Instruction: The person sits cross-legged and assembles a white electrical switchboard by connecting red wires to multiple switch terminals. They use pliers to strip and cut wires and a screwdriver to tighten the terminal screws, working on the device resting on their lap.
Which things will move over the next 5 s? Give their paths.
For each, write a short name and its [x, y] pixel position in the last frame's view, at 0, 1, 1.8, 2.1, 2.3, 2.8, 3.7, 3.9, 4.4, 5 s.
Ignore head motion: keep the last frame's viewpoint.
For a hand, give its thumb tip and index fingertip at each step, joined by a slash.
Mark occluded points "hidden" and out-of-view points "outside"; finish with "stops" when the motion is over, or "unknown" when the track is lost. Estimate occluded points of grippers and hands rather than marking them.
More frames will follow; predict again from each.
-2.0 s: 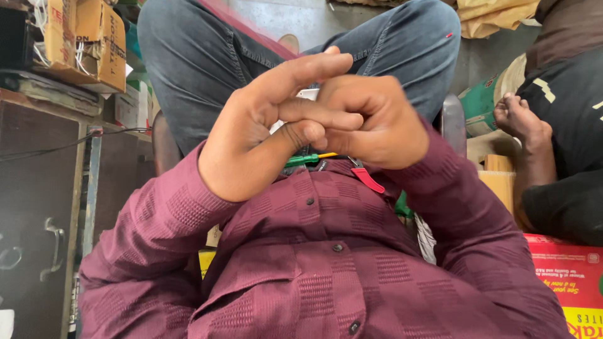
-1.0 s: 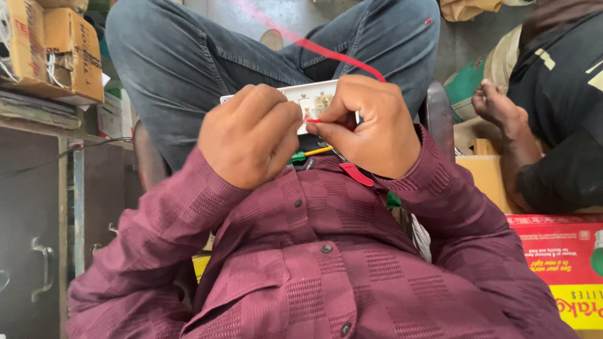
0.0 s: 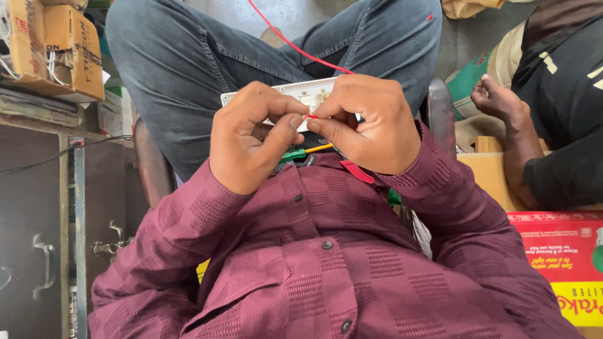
white switchboard: [294, 100] [293, 123] [299, 119] [297, 121] [300, 113] [296, 117] stops
long red wire: [300, 51] [344, 49] [233, 68] [238, 72] [228, 62] [239, 65] [248, 62] stops
green-handled screwdriver: [301, 152] [301, 152] [301, 152] [303, 153] [323, 144] [381, 118] [341, 120] [380, 86] [343, 124] [337, 122]
left hand: [294, 115]/[303, 109] [279, 152]/[269, 110] [307, 135]/[305, 129] [298, 128]/[296, 124] [299, 120]/[295, 116] [308, 127]/[305, 127] [315, 135]/[315, 126] stops
right hand: [312, 123]/[323, 120] [348, 114]/[351, 109] [350, 122]/[348, 116] [320, 165]/[313, 153] [303, 165]/[297, 157] [370, 141]/[371, 125] [344, 118]/[335, 108] [375, 95]/[379, 80] [343, 126]/[339, 116] [342, 122]/[331, 116]

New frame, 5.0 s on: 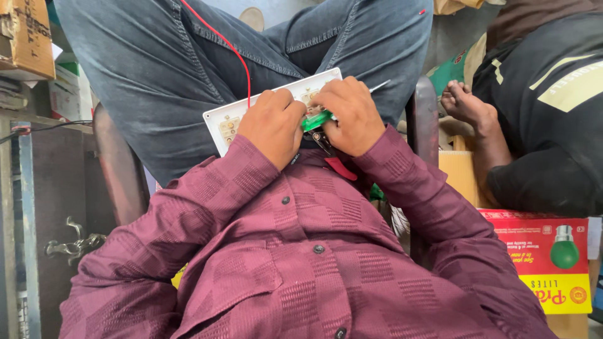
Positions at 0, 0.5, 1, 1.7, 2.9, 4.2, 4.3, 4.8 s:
long red wire: [231, 46] [230, 42] [220, 35] [225, 37] [221, 36] [220, 34] [219, 35] [208, 31]
green-handled screwdriver: [324, 116] [384, 80] [381, 99] [359, 90] [330, 103] [330, 105] [326, 106] [308, 150]
left hand: [297, 124]/[299, 117] [301, 121]/[300, 114] [304, 112]/[307, 106] [306, 109]/[314, 104] [305, 110]/[311, 104] [299, 111]/[307, 106] [300, 109]/[307, 105] [268, 120]/[278, 112]
right hand: [326, 115]/[316, 108] [362, 86]/[369, 73] [383, 107]/[421, 70] [366, 87]/[385, 71] [347, 108]/[343, 94] [332, 108]/[356, 103] [331, 104]/[362, 101] [330, 147]/[327, 140]

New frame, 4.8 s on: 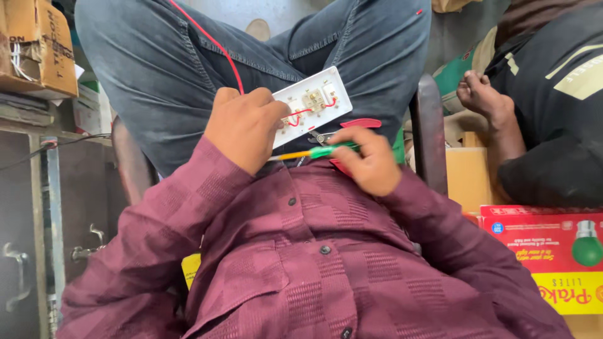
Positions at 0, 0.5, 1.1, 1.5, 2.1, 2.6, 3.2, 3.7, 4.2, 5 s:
long red wire: [215, 42] [177, 62] [187, 54] [202, 67] [202, 66] [175, 48] [212, 46] [204, 31] [201, 39] [190, 28]
green-handled screwdriver: [315, 153] [303, 160] stops
red-handled pliers: [339, 137] [335, 147] [388, 117] [318, 151] [303, 151] [311, 155] [322, 151] [318, 153] [350, 134] [361, 127]
left hand: [276, 125]/[285, 117] [264, 143]/[270, 137] [275, 129]/[272, 125] [273, 135]/[271, 129] [274, 135]/[270, 128] [262, 128]/[261, 120] [289, 139]/[288, 129] [303, 144]/[277, 132] [284, 139]/[273, 128] [307, 110]/[305, 104]
right hand: [339, 149]/[335, 142] [346, 174]/[334, 123] [384, 147]/[374, 109] [333, 175]/[314, 159] [315, 174]/[304, 158] [327, 177]/[308, 148] [325, 159]/[312, 115] [320, 171]/[306, 132] [360, 156]/[321, 114] [360, 145]/[353, 98]

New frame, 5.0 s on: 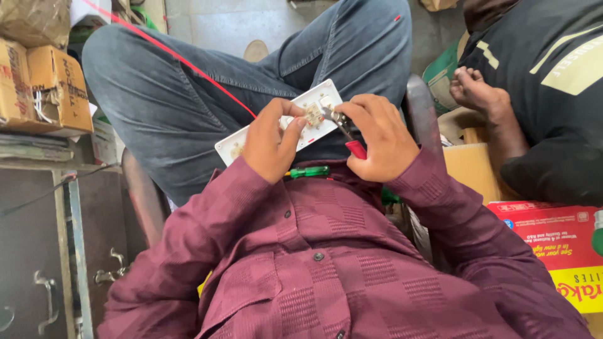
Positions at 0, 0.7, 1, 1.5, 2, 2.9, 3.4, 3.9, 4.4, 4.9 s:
long red wire: [184, 61] [158, 64] [160, 62] [165, 62] [164, 68] [195, 26] outside [280, 18] [262, 40] [268, 42]
red-handled pliers: [349, 136] [350, 130] [352, 128] [350, 127] [350, 123] [369, 71] stops
left hand: [300, 124]/[297, 118] [316, 119]/[319, 116] [314, 116]/[319, 114] [319, 118]/[317, 116] [335, 118]/[308, 120] [325, 125]/[367, 97] [309, 103]/[305, 100] [281, 133]/[282, 129] [281, 130]/[280, 124] [284, 130]/[280, 131]
right hand: [354, 153]/[341, 108] [355, 146]/[339, 109] [355, 146]/[342, 107] [354, 142]/[344, 109] [347, 141]/[344, 109] [318, 126]/[312, 101] [359, 79]/[349, 69] [307, 114]/[307, 110] [295, 127]/[297, 121] [292, 133]/[293, 125]

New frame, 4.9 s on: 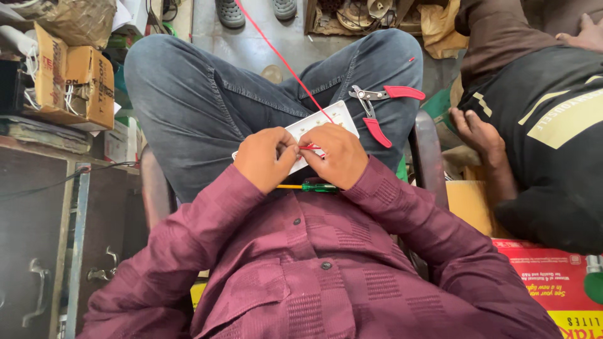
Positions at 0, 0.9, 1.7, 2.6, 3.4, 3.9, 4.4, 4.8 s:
long red wire: [290, 70] [293, 65] [253, 50] [221, 37] [305, 62] [315, 85] [311, 90] [317, 91]
left hand: [294, 149]/[291, 150] [294, 149]/[297, 150] [292, 150]/[292, 151] [285, 148]/[286, 166] [303, 149]/[292, 152] [286, 160]/[288, 151] [293, 162]/[286, 160] [294, 163]/[285, 157]
right hand: [302, 152]/[304, 145] [312, 149]/[311, 144] [307, 153]/[306, 149] [303, 156]/[302, 153] [313, 150]/[310, 145] [314, 157]/[313, 155] [308, 160]/[305, 156] [309, 162]/[304, 155]

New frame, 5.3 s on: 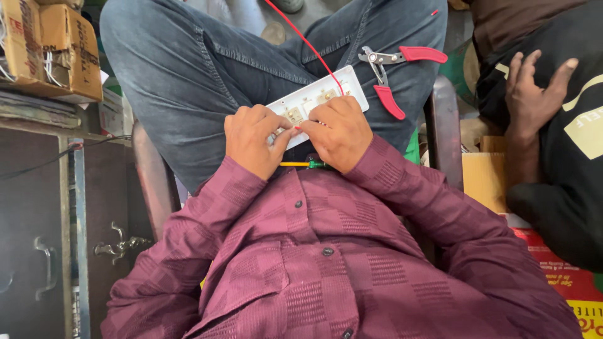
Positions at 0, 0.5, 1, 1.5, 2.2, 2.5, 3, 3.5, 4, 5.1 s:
long red wire: [312, 49] outside outside [230, 10] outside outside outside outside [215, 20] [206, 11]
green-handled screwdriver: [312, 164] [312, 164] [312, 164] [318, 164] [342, 118] [335, 115] [309, 121] [308, 123] [306, 124] [310, 130]
left hand: [294, 132]/[287, 131] [295, 127]/[290, 122] [288, 130]/[290, 123] [292, 131]/[288, 116] [300, 126]/[299, 121] [301, 125]/[302, 120] [300, 121]/[299, 118] [301, 125]/[301, 120] [299, 128]/[300, 121] [293, 127]/[298, 122]
right hand: [310, 133]/[305, 129] [309, 128]/[305, 125] [315, 148]/[319, 140] [332, 172]/[321, 156] [354, 127]/[357, 114] [348, 123]/[347, 108] [343, 125]/[324, 117] [340, 124]/[327, 117] [323, 134]/[327, 120] [323, 140]/[341, 130]

